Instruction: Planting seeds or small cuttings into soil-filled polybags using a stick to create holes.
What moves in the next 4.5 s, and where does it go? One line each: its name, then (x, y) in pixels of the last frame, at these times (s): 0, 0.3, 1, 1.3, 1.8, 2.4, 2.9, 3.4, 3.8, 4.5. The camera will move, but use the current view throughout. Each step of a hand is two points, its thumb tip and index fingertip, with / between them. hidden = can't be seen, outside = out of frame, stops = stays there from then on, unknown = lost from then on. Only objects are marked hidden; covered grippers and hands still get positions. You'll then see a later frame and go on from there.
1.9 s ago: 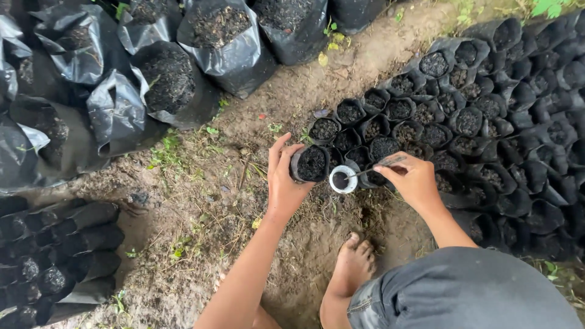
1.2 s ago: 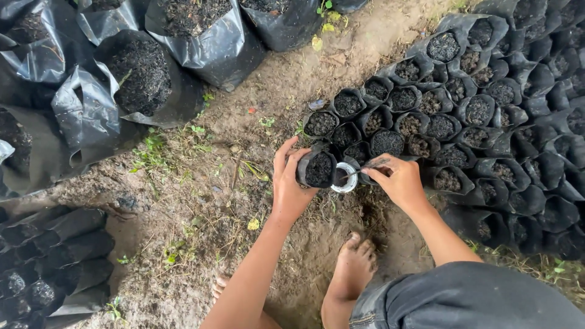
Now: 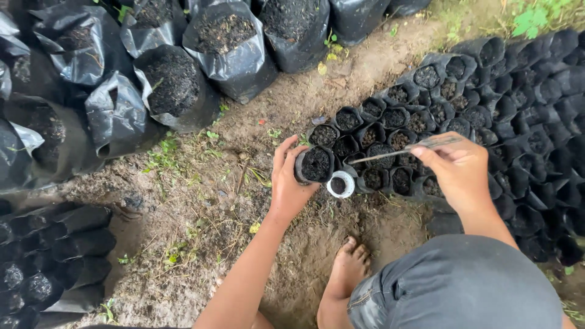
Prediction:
small black soil-filled polybag: (314, 164) (311, 159) (237, 131) (179, 124) (173, 142) (184, 148) (202, 148) (208, 153) (217, 155) (200, 157)
thin wooden stick: (402, 152) (429, 124) (341, 49) (274, 44) (274, 64) (231, 115) (218, 150) (218, 141) (233, 135) (208, 162)
left hand: (319, 180)/(307, 148) (313, 180)/(302, 142) (265, 146)/(212, 99) (213, 145)/(143, 93) (211, 156)/(135, 111) (216, 162)/(145, 114) (225, 164)/(164, 114) (232, 168)/(169, 116) (241, 170)/(182, 119) (236, 170)/(145, 99)
right hand: (418, 152)/(418, 147) (454, 124)/(462, 127) (371, 40)/(378, 24) (295, 37)/(303, 9) (291, 65)/(307, 61) (237, 128)/(315, 163) (229, 166)/(201, 144) (218, 159)/(212, 133) (222, 138)/(238, 125) (211, 173)/(184, 159)

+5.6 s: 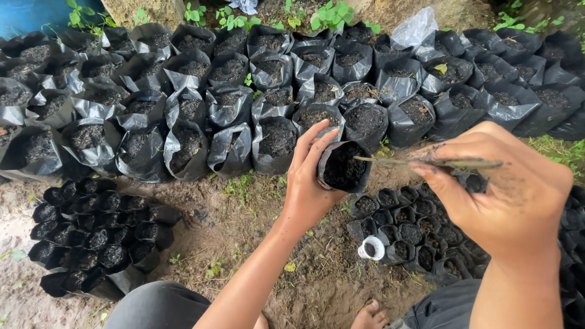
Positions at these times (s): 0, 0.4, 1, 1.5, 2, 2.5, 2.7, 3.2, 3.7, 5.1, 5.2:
thin wooden stick: (425, 163) (410, 161) (404, 158) (394, 161) (408, 160) (389, 163) (389, 163) (404, 169) (385, 175) (394, 157) (393, 162)
left hand: (354, 185)/(338, 132) (354, 183)/(340, 133) (355, 184)/(340, 134) (355, 185)/(341, 134) (356, 184)/(343, 134) (356, 186)/(344, 135) (357, 185)/(345, 135) (358, 184)/(335, 125) (356, 181)/(327, 121) (357, 184)/(330, 123) (357, 186)/(331, 123)
right hand: (420, 166)/(435, 154) (400, 169)/(415, 157) (398, 169)/(415, 156) (382, 171)/(401, 159) (397, 167)/(414, 155) (381, 172)/(389, 159) (376, 176)/(380, 157) (401, 180)/(400, 165) (379, 184)/(379, 174) (391, 167)/(395, 153) (387, 173)/(390, 158)

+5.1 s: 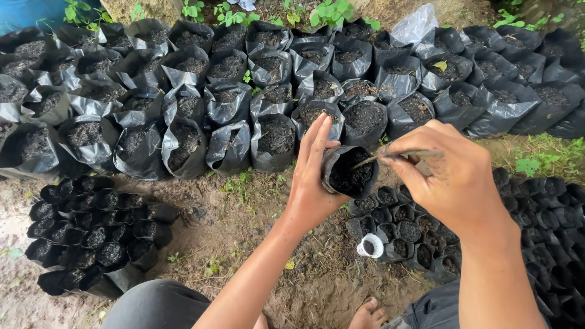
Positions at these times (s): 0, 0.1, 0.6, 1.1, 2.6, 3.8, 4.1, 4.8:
thin wooden stick: (395, 155) (393, 160) (407, 159) (401, 167) (381, 166) (390, 168) (429, 154) (407, 158)
right hand: (392, 165)/(395, 151) (387, 171)/(391, 156) (399, 169)/(405, 155) (396, 180)/(401, 165) (355, 173)/(373, 168) (386, 178)/(382, 163) (417, 167)/(417, 155) (398, 172)/(395, 157)

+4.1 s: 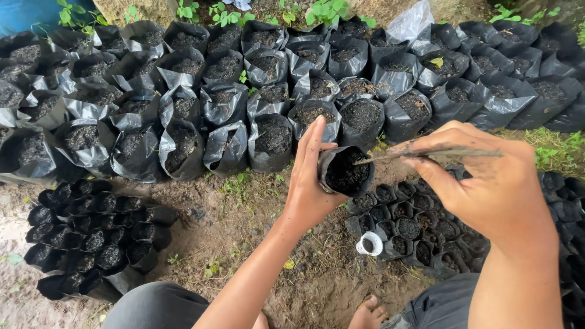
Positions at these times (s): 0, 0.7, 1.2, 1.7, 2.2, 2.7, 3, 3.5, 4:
thin wooden stick: (425, 153) (403, 157) (408, 156) (405, 155) (415, 147) (413, 147) (404, 150) (413, 152) (391, 160)
right hand: (413, 166)/(413, 154) (394, 171)/(391, 156) (397, 169)/(401, 150) (380, 167)/(386, 162) (384, 145)/(397, 147) (384, 151)/(389, 147) (380, 148)/(402, 151) (390, 149)/(402, 152) (364, 165)/(381, 154)

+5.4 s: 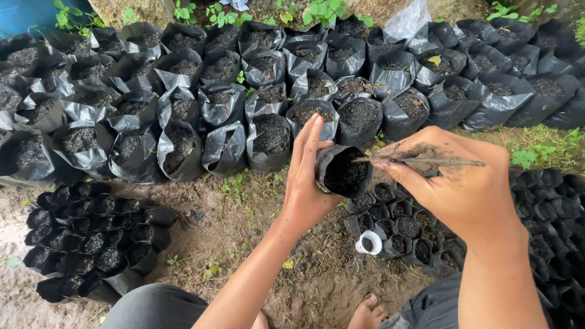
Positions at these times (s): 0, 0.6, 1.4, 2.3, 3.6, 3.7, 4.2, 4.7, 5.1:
thin wooden stick: (417, 161) (383, 173) (404, 157) (379, 158) (396, 161) (397, 159) (402, 155) (428, 153) (411, 155)
right hand: (383, 168)/(396, 153) (367, 185)/(365, 167) (370, 163)/(377, 156) (357, 176)/(366, 149) (378, 174)/(371, 160) (375, 170)/(372, 157) (361, 166)/(376, 160) (391, 152)/(402, 156) (374, 164)/(386, 160)

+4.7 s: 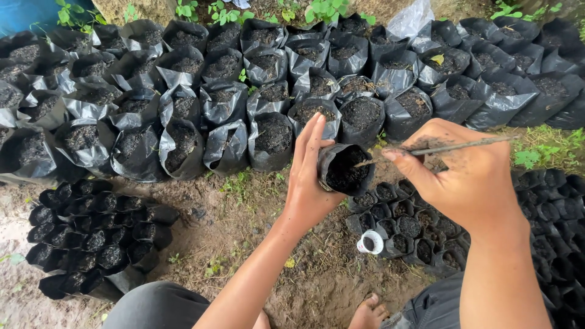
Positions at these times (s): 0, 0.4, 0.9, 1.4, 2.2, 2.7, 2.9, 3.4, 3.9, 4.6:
thin wooden stick: (431, 151) (414, 153) (395, 156) (429, 147) (412, 156) (403, 156) (405, 149) (402, 150) (408, 153) (410, 154)
right hand: (394, 150)/(405, 154) (376, 162)/(388, 158) (363, 169)/(365, 163) (386, 159)/(392, 156) (373, 164)/(380, 157) (366, 164)/(372, 159) (369, 161)/(373, 154) (371, 153)/(386, 154) (382, 153)/(396, 156) (370, 160)/(386, 159)

